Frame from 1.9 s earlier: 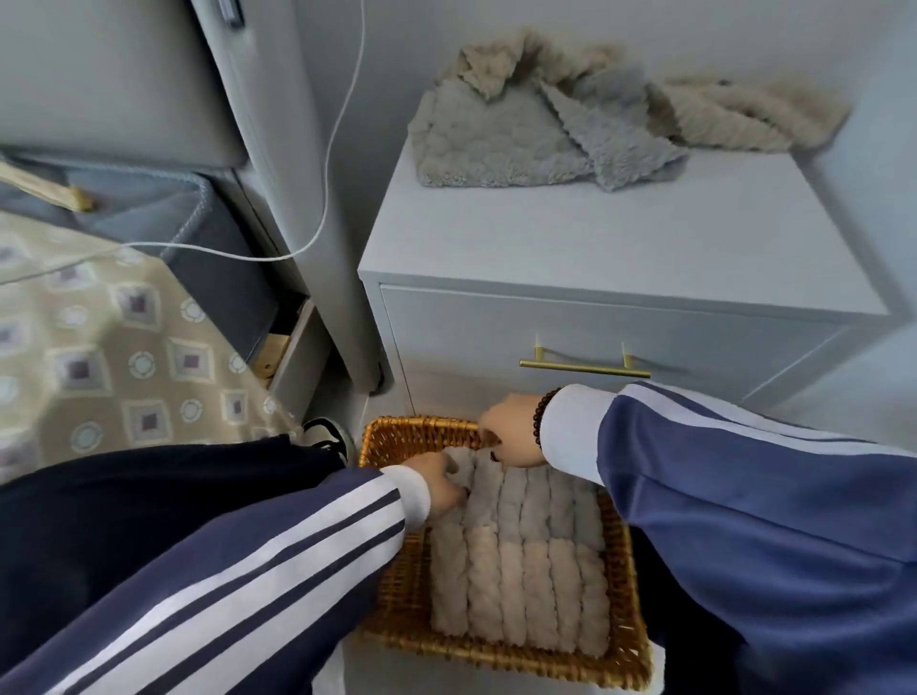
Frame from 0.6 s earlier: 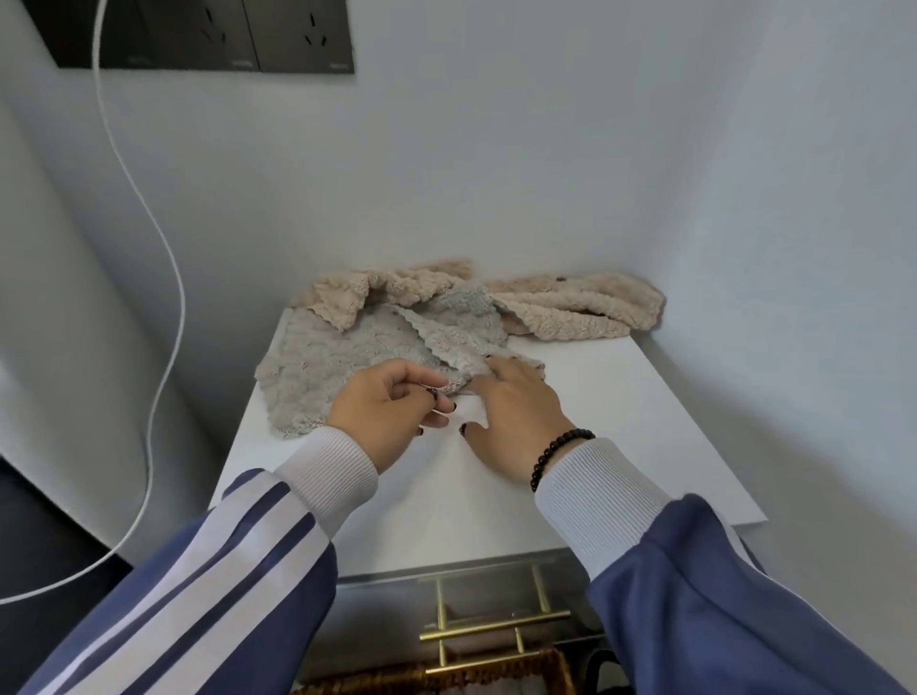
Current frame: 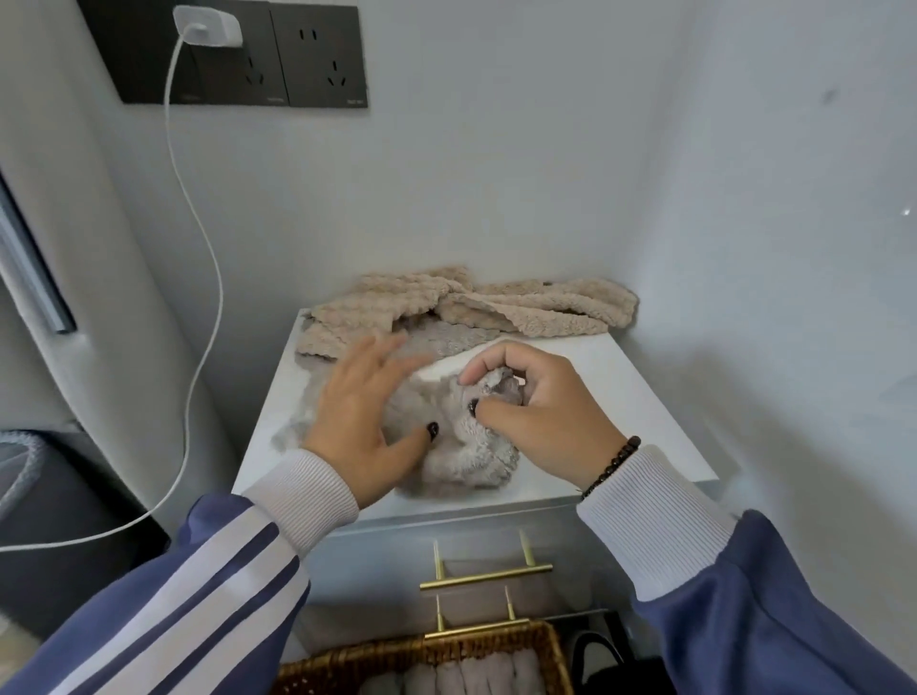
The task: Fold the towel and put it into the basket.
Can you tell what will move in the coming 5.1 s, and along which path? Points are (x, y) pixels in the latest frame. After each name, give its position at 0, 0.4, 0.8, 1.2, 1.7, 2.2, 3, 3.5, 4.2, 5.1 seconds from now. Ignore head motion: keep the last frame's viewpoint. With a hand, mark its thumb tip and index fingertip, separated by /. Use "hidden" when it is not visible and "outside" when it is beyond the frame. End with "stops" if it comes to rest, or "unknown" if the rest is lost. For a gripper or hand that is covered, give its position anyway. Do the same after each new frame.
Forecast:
gray textured towel: (437, 418) (478, 448) (479, 504) (490, 477) (486, 506) (463, 499) (433, 403) (431, 410) (426, 419) (408, 408)
left hand: (435, 425)/(438, 355) (460, 508)/(456, 436) (478, 524)/(466, 459) (441, 515)/(418, 500) (334, 518)/(345, 480) (357, 393)/(349, 392) (330, 322)/(335, 329) (310, 412)/(321, 384) (312, 444)/(322, 408) (393, 403)/(383, 362)
right hand: (479, 405)/(464, 387) (526, 390)/(517, 362) (488, 448)/(472, 430) (551, 354)/(537, 338) (614, 422)/(564, 406) (546, 385)/(554, 387) (534, 315)/(529, 325) (551, 426)/(537, 409) (548, 434)/(543, 421) (412, 402)/(408, 368)

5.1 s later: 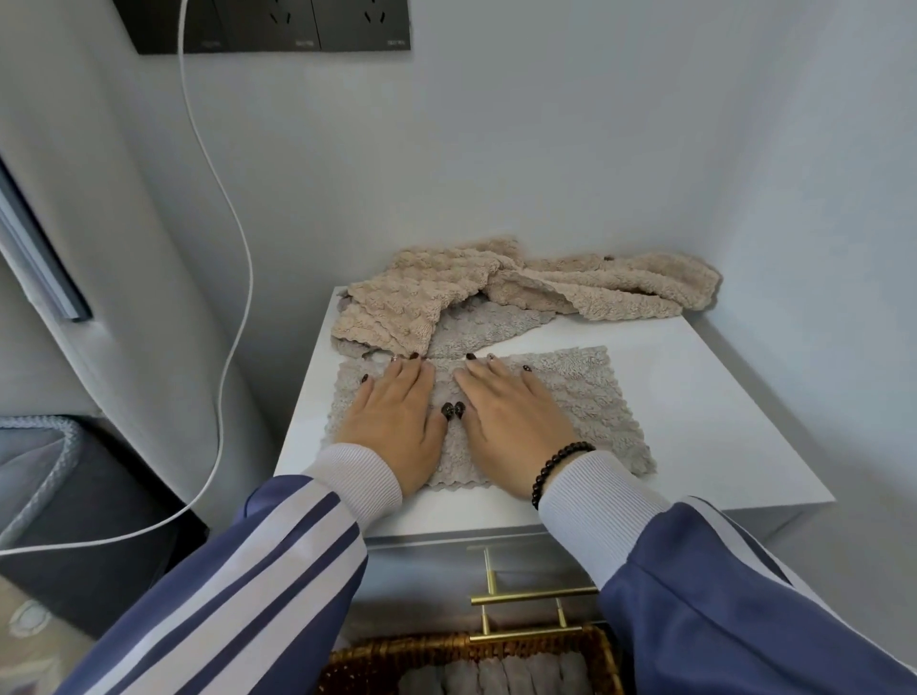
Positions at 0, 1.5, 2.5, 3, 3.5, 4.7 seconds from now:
gray textured towel: (456, 401) (558, 435) (433, 454) (428, 442) (465, 436) (532, 383)
left hand: (441, 397)/(428, 349) (460, 429)/(424, 374) (397, 388)/(381, 423) (382, 401)/(384, 415) (442, 406)/(388, 368) (502, 374)/(505, 375)
right hand: (462, 397)/(456, 357) (643, 363)/(665, 333) (401, 386)/(431, 353) (454, 399)/(448, 371) (474, 396)/(510, 345) (586, 379)/(553, 376)

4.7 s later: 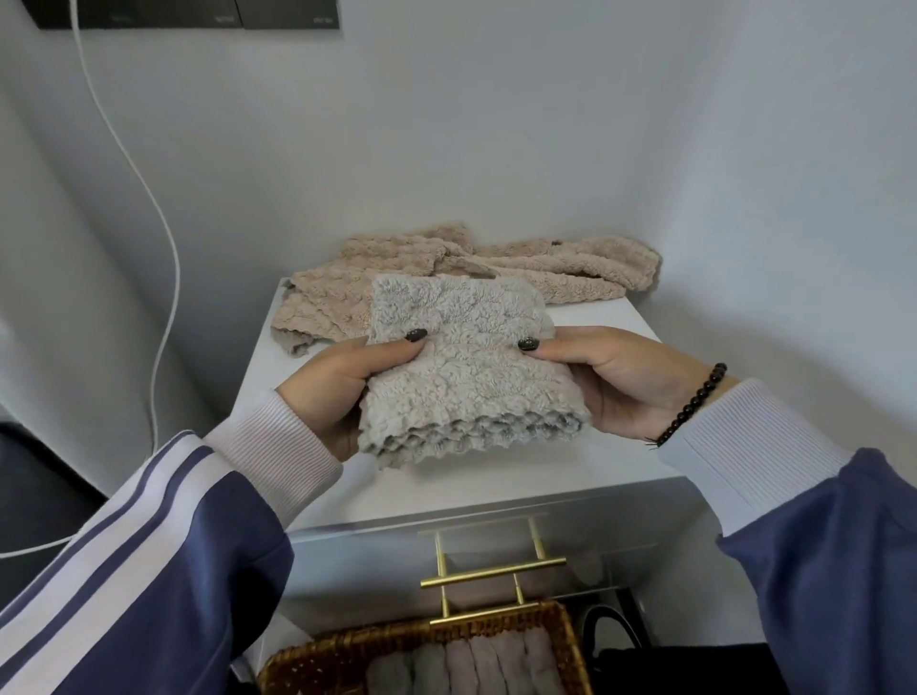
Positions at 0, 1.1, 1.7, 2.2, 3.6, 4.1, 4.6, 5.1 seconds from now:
gray textured towel: (470, 365) (284, 535) outside outside outside outside outside outside
left hand: (436, 357)/(445, 359) (316, 504)/(284, 468) outside outside outside outside outside/(342, 671) (346, 557)/(368, 549)
right hand: (520, 359)/(494, 358) (419, 491)/(426, 441) outside/(374, 688) outside outside/(345, 686) (414, 694)/(395, 670) (421, 673)/(417, 662) (460, 631)/(448, 595)

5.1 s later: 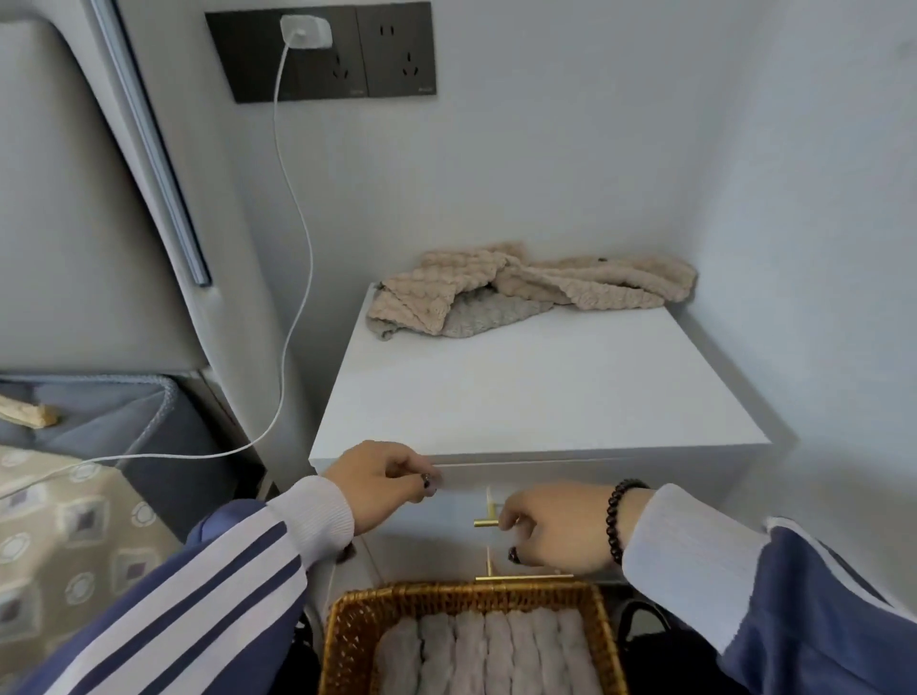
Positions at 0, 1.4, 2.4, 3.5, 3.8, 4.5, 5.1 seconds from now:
beige textured towel: (441, 282) (442, 284) (471, 379) (492, 338) (540, 345) (505, 400) (512, 379)
left hand: (421, 483)/(437, 480) (471, 333)/(469, 305) (464, 333)/(465, 284) (370, 279)/(360, 273) (363, 252)/(372, 252) (391, 283)/(391, 283) (427, 283)/(426, 284)
right hand: (506, 541)/(497, 524) (540, 380)/(535, 373) (497, 332)/(451, 269) (590, 311)/(587, 318) (684, 262)/(658, 263) (605, 294)/(608, 304) (595, 310)/(589, 297)

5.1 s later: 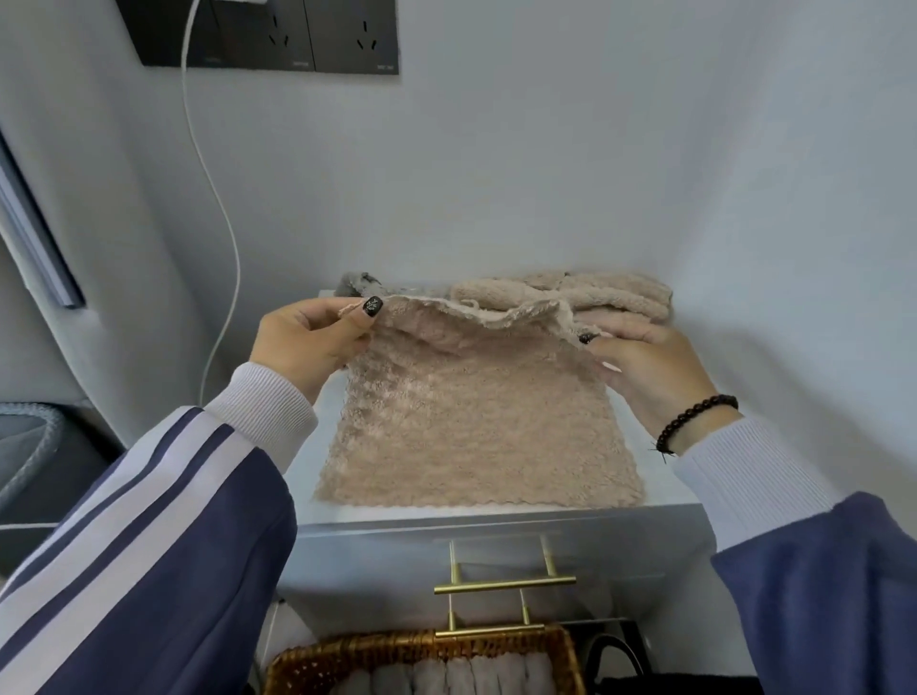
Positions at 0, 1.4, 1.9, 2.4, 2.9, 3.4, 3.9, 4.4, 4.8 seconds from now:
beige textured towel: (480, 408) (482, 440) (460, 434) (477, 441) (481, 443) (499, 445) (465, 414) (493, 399) (472, 420)
left hand: (380, 306)/(379, 305) (357, 438)/(366, 431) (435, 409)/(442, 365) (445, 428)/(425, 371) (440, 442)/(408, 378) (469, 479)/(445, 393) (582, 505)/(527, 435) (517, 438)/(525, 409) (468, 427)/(460, 389)
right hand: (579, 339)/(572, 324) (597, 460)/(594, 441) (476, 422)/(458, 368) (505, 418)/(530, 366) (554, 382)/(567, 404) (583, 411)/(603, 412) (599, 379)/(547, 361) (600, 366)/(575, 339) (537, 391)/(549, 296)

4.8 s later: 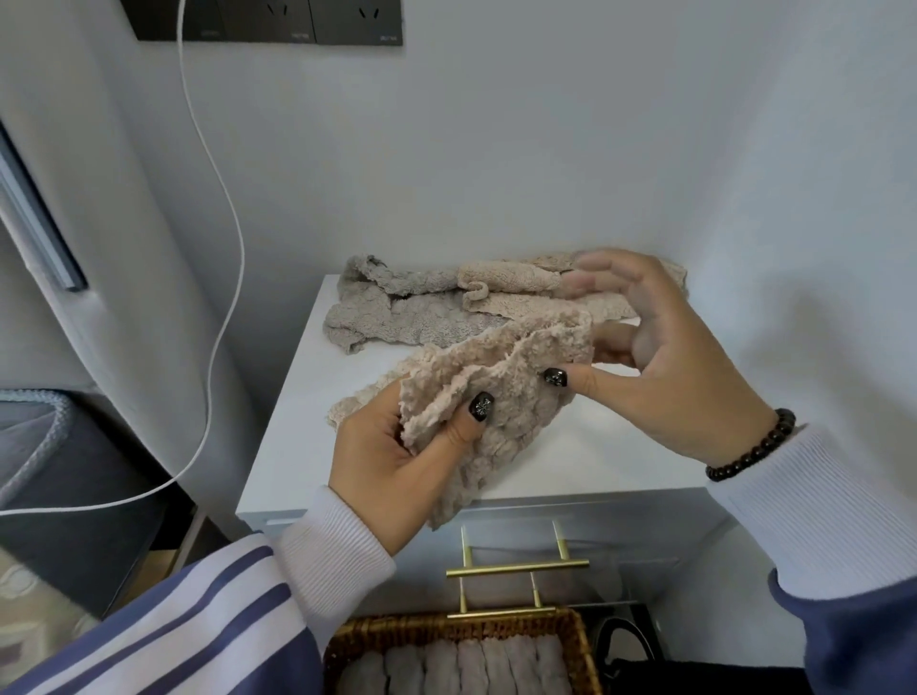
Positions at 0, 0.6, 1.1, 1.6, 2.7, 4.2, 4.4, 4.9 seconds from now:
beige textured towel: (487, 401) (480, 409) (489, 407) (443, 443) (422, 437) (449, 432) (448, 420) (449, 413)
left hand: (483, 408)/(475, 369) (479, 424)/(474, 390) (497, 442)/(460, 460) (398, 439)/(378, 498) (385, 441)/(346, 399) (395, 458)/(402, 434) (390, 391)/(385, 410) (388, 389)/(387, 354)
right hand: (554, 372)/(567, 271) (551, 377)/(545, 368) (585, 358)/(582, 354) (485, 395)/(492, 388) (476, 370)/(496, 385) (492, 462)/(472, 419) (495, 399)/(497, 396) (484, 373)/(504, 358)

